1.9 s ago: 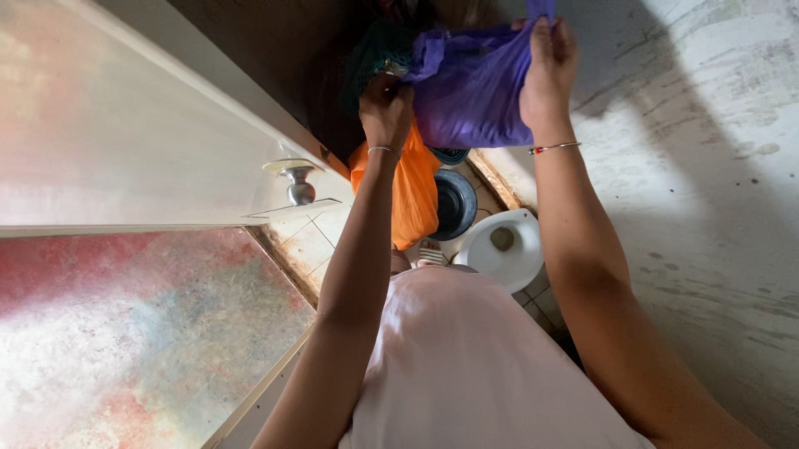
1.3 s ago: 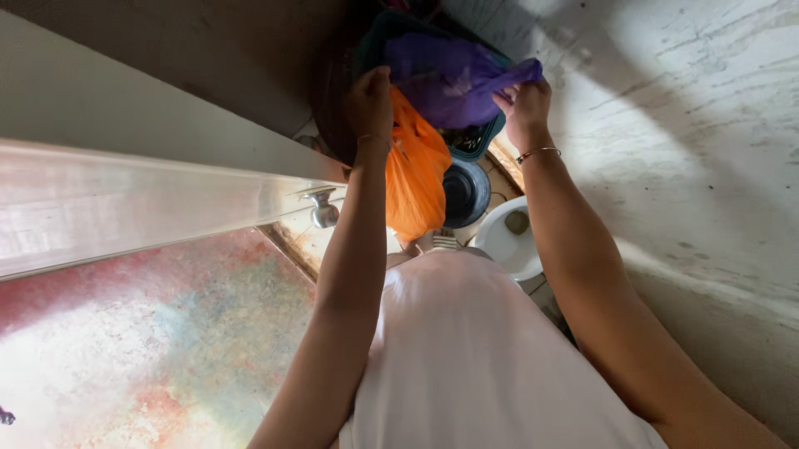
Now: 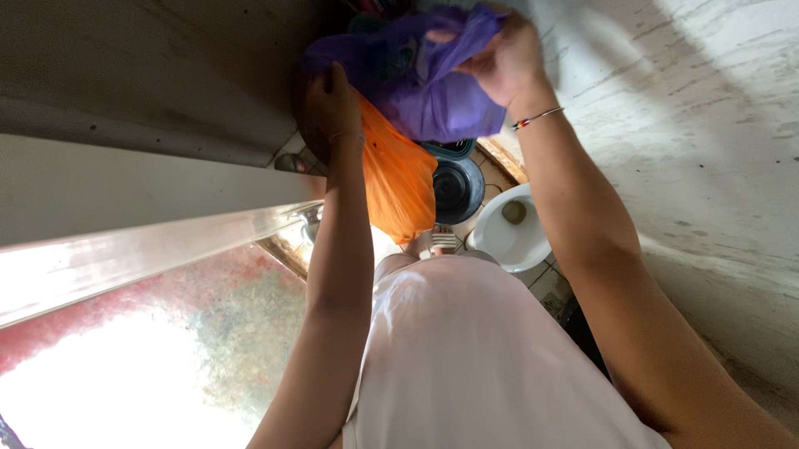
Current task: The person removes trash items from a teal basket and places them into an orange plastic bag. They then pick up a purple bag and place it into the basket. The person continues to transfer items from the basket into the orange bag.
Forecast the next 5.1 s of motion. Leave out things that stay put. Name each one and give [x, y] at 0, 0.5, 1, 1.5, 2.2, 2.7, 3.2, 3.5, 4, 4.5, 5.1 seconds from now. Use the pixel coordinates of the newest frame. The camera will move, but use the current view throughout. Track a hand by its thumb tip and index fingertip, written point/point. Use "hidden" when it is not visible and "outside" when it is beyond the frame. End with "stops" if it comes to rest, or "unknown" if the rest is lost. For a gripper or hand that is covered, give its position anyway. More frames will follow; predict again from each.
orange plastic bag: [395, 177] [389, 168] [392, 174] [413, 192] [440, 226] [509, 257] [485, 283] [466, 280] [475, 280] [467, 266] [445, 233]
purple plastic bag: [418, 77] [421, 79] [395, 98] stops
left hand: [342, 68]/[344, 78] [339, 65]/[345, 89] [353, 90]/[329, 84] [426, 120]/[420, 114] [492, 174]/[490, 155] [521, 195]/[530, 181] [470, 246]/[475, 223] [454, 222]/[456, 219] [429, 247]/[431, 236] [431, 258]/[429, 223] [415, 210]/[403, 176]
right hand: [500, 7]/[466, 19] [515, 65]/[499, 67] [510, 124]/[517, 111] [500, 159]/[497, 151] [467, 200]/[475, 186] [584, 245]/[578, 245] [514, 278]/[517, 280] [506, 278]/[495, 280] [558, 274]/[547, 273] [560, 239]/[551, 235] [556, 194]/[554, 189]

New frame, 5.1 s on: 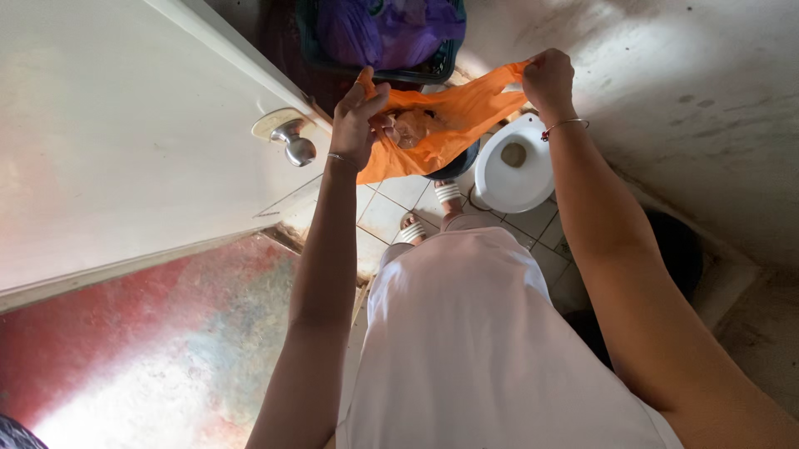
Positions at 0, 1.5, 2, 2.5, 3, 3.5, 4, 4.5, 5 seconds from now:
orange plastic bag: [427, 130] [393, 84] [408, 91] [398, 111] [397, 103] [394, 96] [389, 91] [404, 99] [414, 129]
purple plastic bag: [387, 31] outside outside outside outside outside [370, 3] outside [427, 39]
left hand: [382, 90]/[367, 68] [307, 8]/[320, 29] [363, 19]/[358, 39] [317, 68]/[322, 64] [334, 57]/[333, 61] [330, 48]/[324, 55] [351, 48]/[352, 48] [364, 66]/[359, 70] [374, 115]/[376, 119]
right hand: [535, 67]/[532, 63] outside outside outside outside outside outside [433, 39]/outside outside

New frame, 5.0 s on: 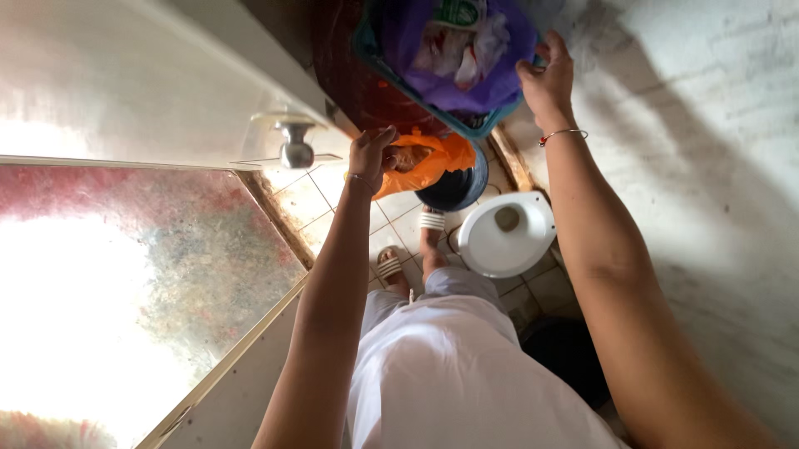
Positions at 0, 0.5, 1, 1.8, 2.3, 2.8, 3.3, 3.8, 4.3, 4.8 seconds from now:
orange plastic bag: [422, 160] [402, 211] [387, 208] [396, 212] [394, 177] [394, 165] [400, 173] [399, 175] [414, 172] [432, 174]
left hand: [391, 129]/[391, 131] [394, 157]/[400, 143] [333, 206]/[355, 172] [329, 207]/[336, 186] [330, 191]/[335, 182] [301, 182]/[322, 171] [313, 179]/[322, 160] [327, 184]/[328, 141] [327, 183]/[323, 126] [379, 161]/[365, 106]
right hand: [522, 62]/[549, 29] [451, 172]/[474, 145] [459, 178]/[463, 177] [445, 128]/[431, 132] [413, 102]/[407, 92] [420, 153]/[443, 128] [502, 89]/[490, 86] [473, 133]/[490, 115] [551, 105]/[550, 93] [524, 101]/[535, 74]

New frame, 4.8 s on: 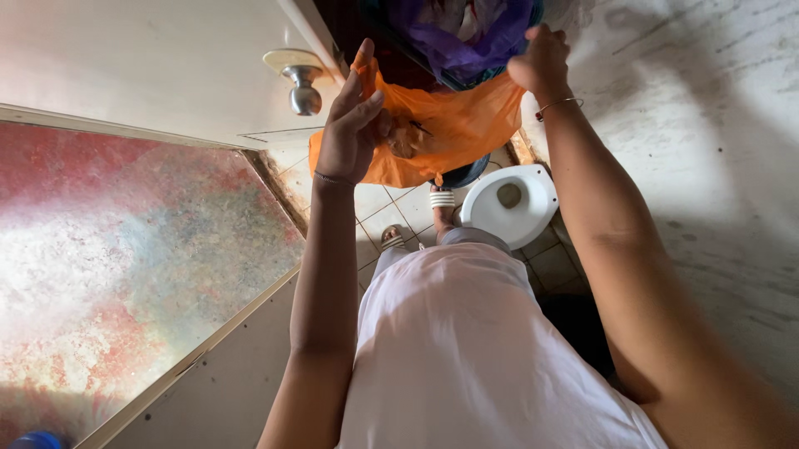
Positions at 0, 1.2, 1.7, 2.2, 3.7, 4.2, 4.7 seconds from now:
orange plastic bag: [431, 130] [423, 99] [418, 152] [410, 158] [387, 186] [383, 185] [417, 136]
green and white packet: hidden hidden [482, 27] [418, 99] [405, 128] [395, 133] [407, 120]
left hand: [379, 96]/[365, 44] [365, 65]/[351, 23] [367, 99]/[357, 47] [371, 86]/[364, 28] [375, 109]/[363, 47] [354, 121]/[349, 55] [373, 99]/[365, 42]
right hand: [521, 63]/[531, 35] [498, 20]/[489, 7] [514, 42]/[496, 41] [441, 110]/[441, 107] [412, 139]/[408, 139] [396, 151]/[388, 139] [431, 117]/[420, 87]

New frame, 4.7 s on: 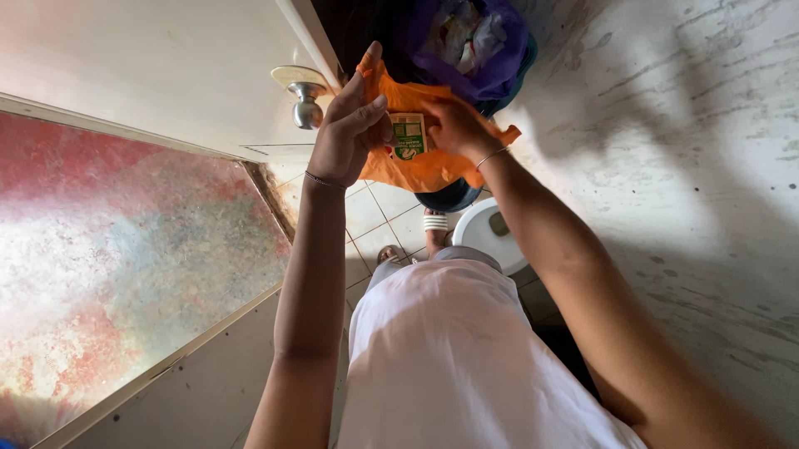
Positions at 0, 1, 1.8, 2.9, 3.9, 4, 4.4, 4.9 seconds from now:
orange plastic bag: [422, 140] [414, 96] [417, 117] [403, 171] [388, 245] [391, 245] [396, 249] [407, 248]
long clear plastic wrapper: hidden [447, 23] [468, 31] [459, 73] [396, 159] [396, 152] hidden hidden
left hand: [382, 101]/[376, 50] [362, 73]/[348, 41] [356, 71]/[353, 31] [357, 109]/[357, 56] [336, 165]/[359, 137] [332, 163]/[355, 144] [367, 160]/[381, 159] [352, 157]/[366, 154]
right hand: [432, 131]/[422, 103] [438, 57]/[430, 45] [481, 18]/[477, 4] [513, 53]/[515, 53] [423, 149]/[429, 149] [418, 142]/[426, 144] [360, 162]/[361, 156] [385, 171]/[381, 156]

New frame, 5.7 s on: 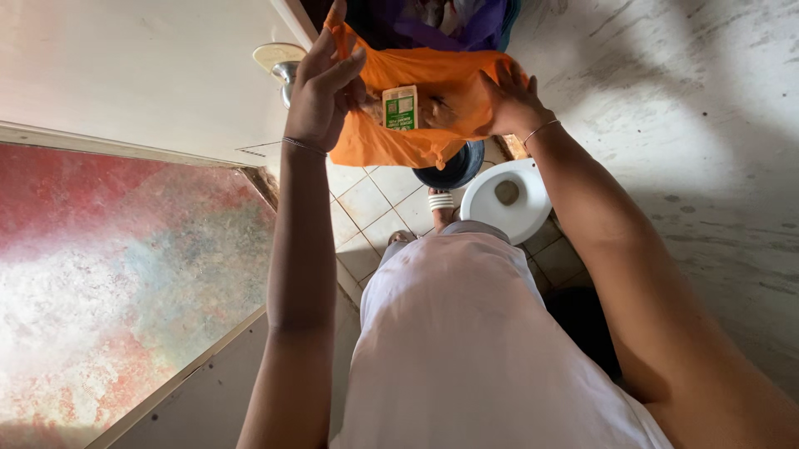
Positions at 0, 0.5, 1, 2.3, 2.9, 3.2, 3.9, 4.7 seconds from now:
orange plastic bag: [418, 110] [410, 77] [403, 47] [395, 88] [382, 158] [383, 163] [399, 91] [396, 38]
small crumpled clear plastic scrap: hidden hidden [420, 4] outside hidden hidden hidden hidden
left hand: [360, 56]/[340, 1] [353, 5]/outside [334, 1]/outside [335, 47]/[332, 4] [320, 81]/[337, 43] [316, 79]/[331, 35] [340, 38]/outside [336, 9]/outside
right hand: [477, 138]/[482, 68] [462, 85]/[475, 29] [422, 11]/outside outside [375, 103]/[371, 77] [386, 106]/[385, 81] [430, 56]/[436, 27] [443, 32]/[424, 2]

